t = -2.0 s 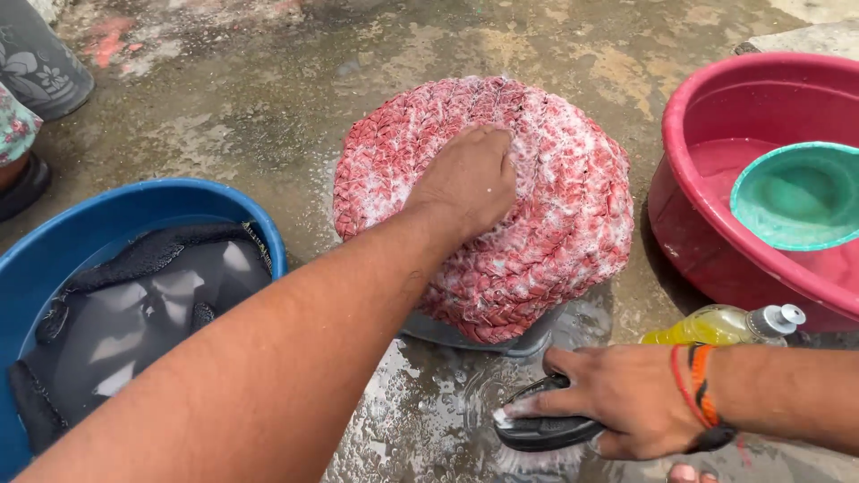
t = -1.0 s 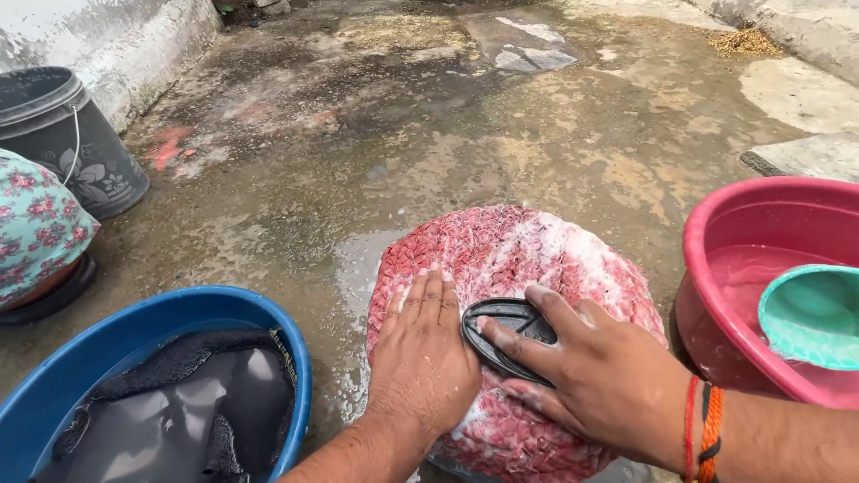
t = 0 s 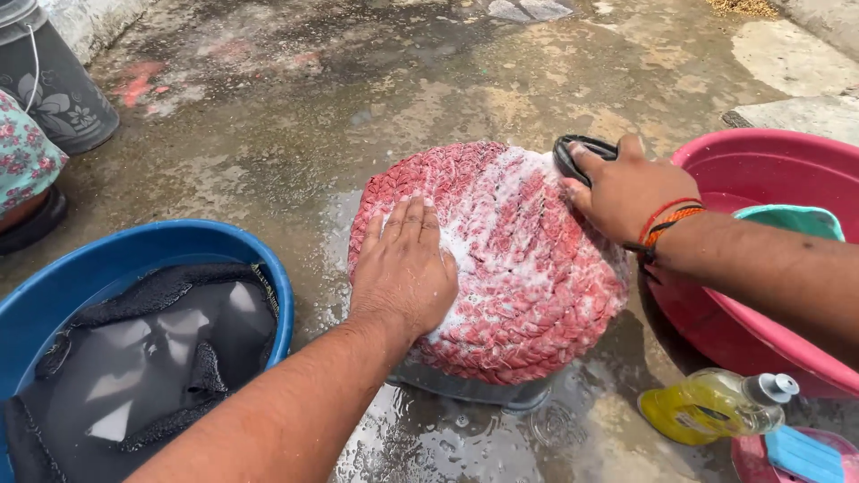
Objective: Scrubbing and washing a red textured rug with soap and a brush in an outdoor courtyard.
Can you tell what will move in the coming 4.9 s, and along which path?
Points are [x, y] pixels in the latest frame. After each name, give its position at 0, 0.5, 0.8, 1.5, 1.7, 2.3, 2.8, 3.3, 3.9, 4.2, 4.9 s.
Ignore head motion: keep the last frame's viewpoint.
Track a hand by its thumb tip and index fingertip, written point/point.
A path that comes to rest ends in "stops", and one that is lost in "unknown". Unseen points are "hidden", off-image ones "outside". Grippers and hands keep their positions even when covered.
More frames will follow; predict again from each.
red textured rug: [489, 262] [505, 261] [514, 283] [511, 284] [480, 267] [482, 257] [487, 252] [482, 248] [489, 238] [490, 243] [499, 253]
black scrub brush: [588, 164] [524, 135] outside [513, 135] [505, 227] [541, 243] [598, 186] [560, 212] [527, 189] [492, 197] [416, 166]
left hand: [443, 257]/[422, 209] [452, 156]/[441, 136] [499, 28]/[474, 11] [467, 178]/[446, 159] [447, 252]/[422, 199] [445, 241]/[422, 189] [445, 237]/[418, 189] [435, 229]/[418, 197] [438, 303]/[440, 265] [443, 374]/[451, 312] [460, 366]/[460, 322]
right hand: [555, 198]/[560, 156] [508, 160]/[526, 140] [507, 14]/outside [504, 163]/[498, 116] [514, 275]/[470, 224] [538, 294]/[509, 238] [580, 220]/[578, 169] [547, 249]/[525, 194] [520, 216]/[497, 175] [498, 237]/[459, 191] [422, 207]/[384, 166]

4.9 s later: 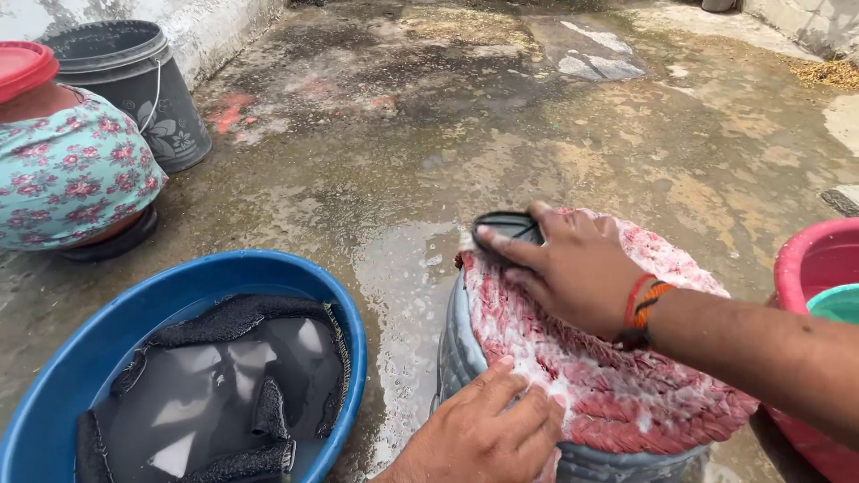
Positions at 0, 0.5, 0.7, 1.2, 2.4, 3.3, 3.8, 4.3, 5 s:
red textured rug: [597, 342] [589, 339] [592, 313] [583, 331] hidden [539, 328] [537, 325] [534, 322] [542, 314]
black scrub brush: [513, 236] [611, 253] [591, 362] [674, 379] [654, 308] [630, 279] [651, 245] [598, 340] [570, 339]
left hand: [549, 468]/[552, 416] [531, 472]/[549, 412] [529, 475]/[542, 415] [527, 434]/[535, 420] unknown
right hand: [515, 279]/[479, 232] [600, 285]/[578, 242] [588, 418]/[547, 349] [652, 432]/[626, 346] [637, 345]/[621, 280] [641, 317]/[614, 266] [636, 301]/[608, 247] [626, 327]/[598, 273] [603, 338]/[571, 288]

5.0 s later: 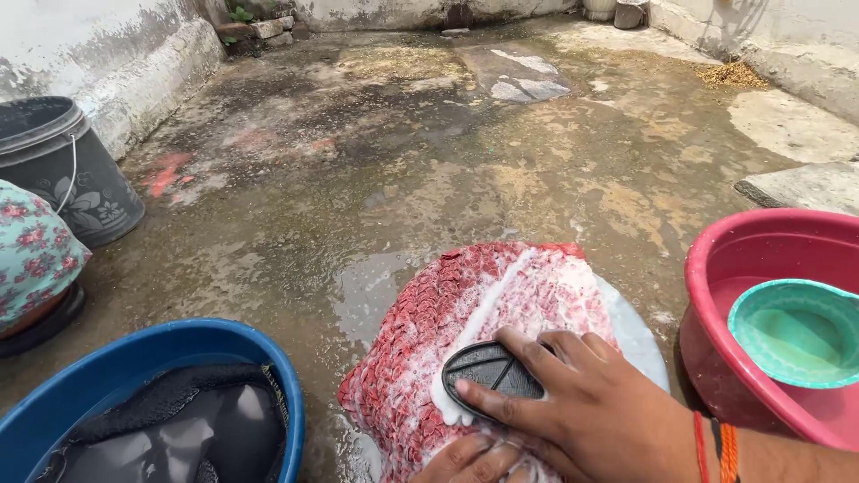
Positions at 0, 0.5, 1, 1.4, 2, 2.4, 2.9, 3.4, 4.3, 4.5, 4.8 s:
red textured rug: [476, 352] [498, 368] [512, 387] [526, 376] [528, 389] [538, 393] [562, 392] [559, 400] [506, 378] [507, 376] [515, 392]
black scrub brush: [494, 381] [649, 282] [584, 302] [619, 288] [533, 263] [576, 253] [689, 301] [675, 339] [640, 291] [641, 307] [592, 267]
left hand: outside/[513, 472] [691, 455]/[559, 341] [694, 481]/[684, 426] [565, 448]/[556, 424] [574, 472]/[559, 463] [582, 473]/[569, 462] [558, 350]/[509, 305] [530, 291]/[509, 285] [459, 328]/[383, 286] [431, 331]/[370, 302] [438, 335]/[401, 281]
right hand: [526, 375]/[488, 328] [644, 262]/[642, 236] [595, 323]/[560, 269] [599, 351]/[565, 287] [524, 327]/[484, 282] [551, 301]/[537, 255] [665, 279]/[669, 282] [647, 319]/[641, 328] [605, 276]/[617, 282] [614, 285]/[604, 294] [578, 308]/[588, 230]

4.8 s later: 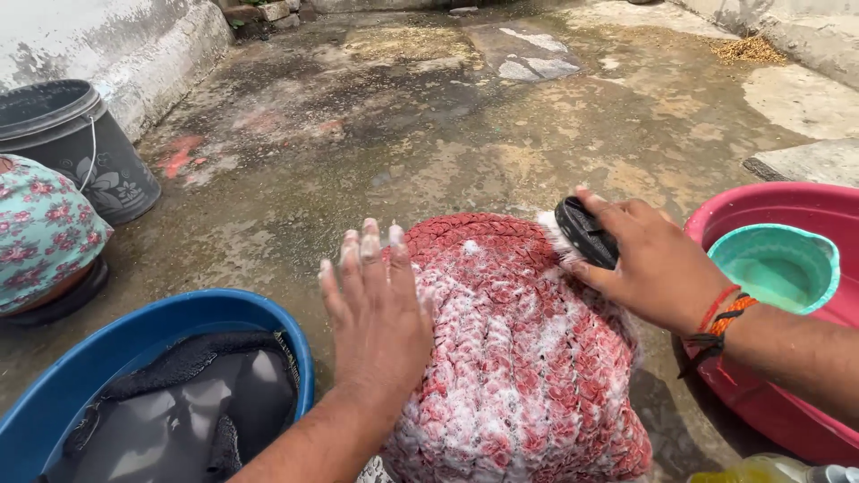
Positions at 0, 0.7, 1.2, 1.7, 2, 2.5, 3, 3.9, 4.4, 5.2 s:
red textured rug: [510, 349] [492, 340] [490, 343] [488, 335] [486, 327] [483, 342] [502, 353] [550, 436] stops
black scrub brush: [585, 235] [548, 234] [476, 280] [464, 212] [482, 199] [542, 262] [649, 308] [511, 114] outside [503, 183]
left hand: [438, 297]/[404, 249] [498, 356]/[458, 304] [498, 364]/[459, 323] [502, 364]/[458, 307] [507, 366]/[460, 315] [491, 358]/[441, 307] [446, 290]/[399, 265] [491, 143]/[468, 107] outside [493, 217]/[461, 201]
right hand: [571, 273]/[582, 200] [541, 271]/[533, 223] [479, 275]/[475, 228] [445, 253]/[448, 218] [456, 235]/[466, 207] [522, 302]/[513, 251] [633, 261]/[619, 276] [502, 158]/[513, 90] [516, 40]/outside [499, 225]/[496, 164]

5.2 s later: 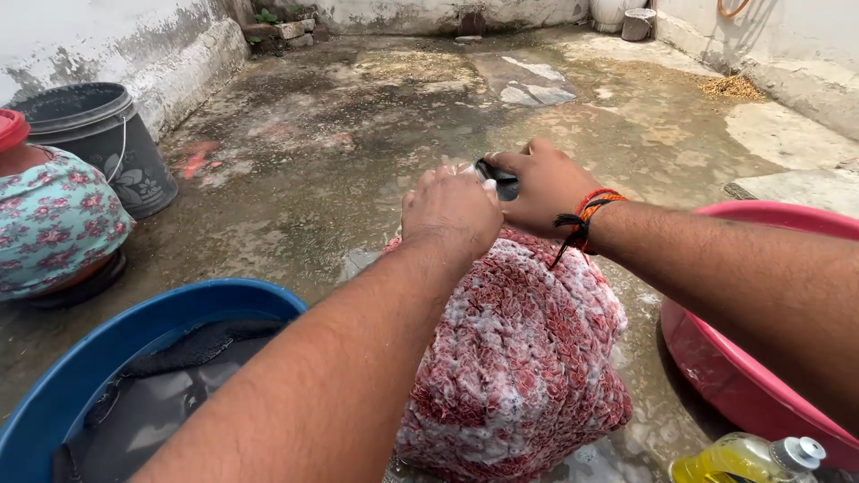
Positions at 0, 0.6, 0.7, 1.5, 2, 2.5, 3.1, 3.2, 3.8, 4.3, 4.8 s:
red textured rug: [510, 349] [486, 287] [484, 284] [475, 284] [465, 282] [470, 281] [481, 292] [489, 296] [488, 300] [487, 283] [484, 296]
black scrub brush: [498, 177] [509, 268] [526, 232] [439, 236] [494, 191] [517, 251] [525, 282] [572, 226] [556, 249] [492, 347] [557, 234]
left hand: [489, 201]/[463, 190] [462, 287]/[446, 252] [463, 293]/[447, 255] [458, 280]/[419, 260] [461, 282]/[416, 257] [452, 278]/[409, 249] [444, 277]/[407, 247] stops
right hand: [493, 210]/[493, 162] [509, 284]/[498, 240] [517, 256]/[508, 215] [450, 240]/[452, 201] [458, 220]/[469, 191] [516, 267]/[504, 227] [525, 294]/[510, 247] [535, 273]/[530, 229] [543, 283]/[537, 242] [507, 344]/[494, 291] [522, 292]/[516, 246]

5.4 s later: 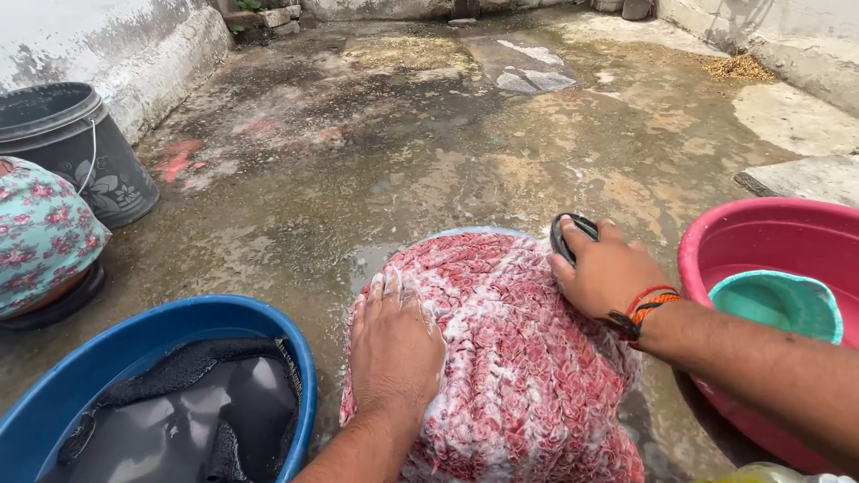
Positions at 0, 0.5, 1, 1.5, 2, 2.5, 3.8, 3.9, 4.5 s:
red textured rug: [494, 362] [479, 359] [480, 358] [480, 358] [490, 340] [499, 345] [519, 237] [513, 214] [467, 337]
black scrub brush: [573, 239] [536, 341] [558, 383] [553, 291] [466, 305] [540, 217] outside outside [623, 332]
left hand: [426, 322]/[407, 294] [425, 304]/[408, 291] [421, 305]/[403, 295] [422, 314]/[402, 288] [423, 321]/[405, 289] [421, 322]/[408, 290] [405, 15]/outside outside [382, 393]/[402, 360]
right hand: [530, 286]/[528, 235] [532, 384]/[511, 315] [573, 388]/[563, 318] [541, 353]/[512, 296] [478, 317]/[467, 262] [497, 265]/[496, 220] outside outside [634, 364]/[581, 270]

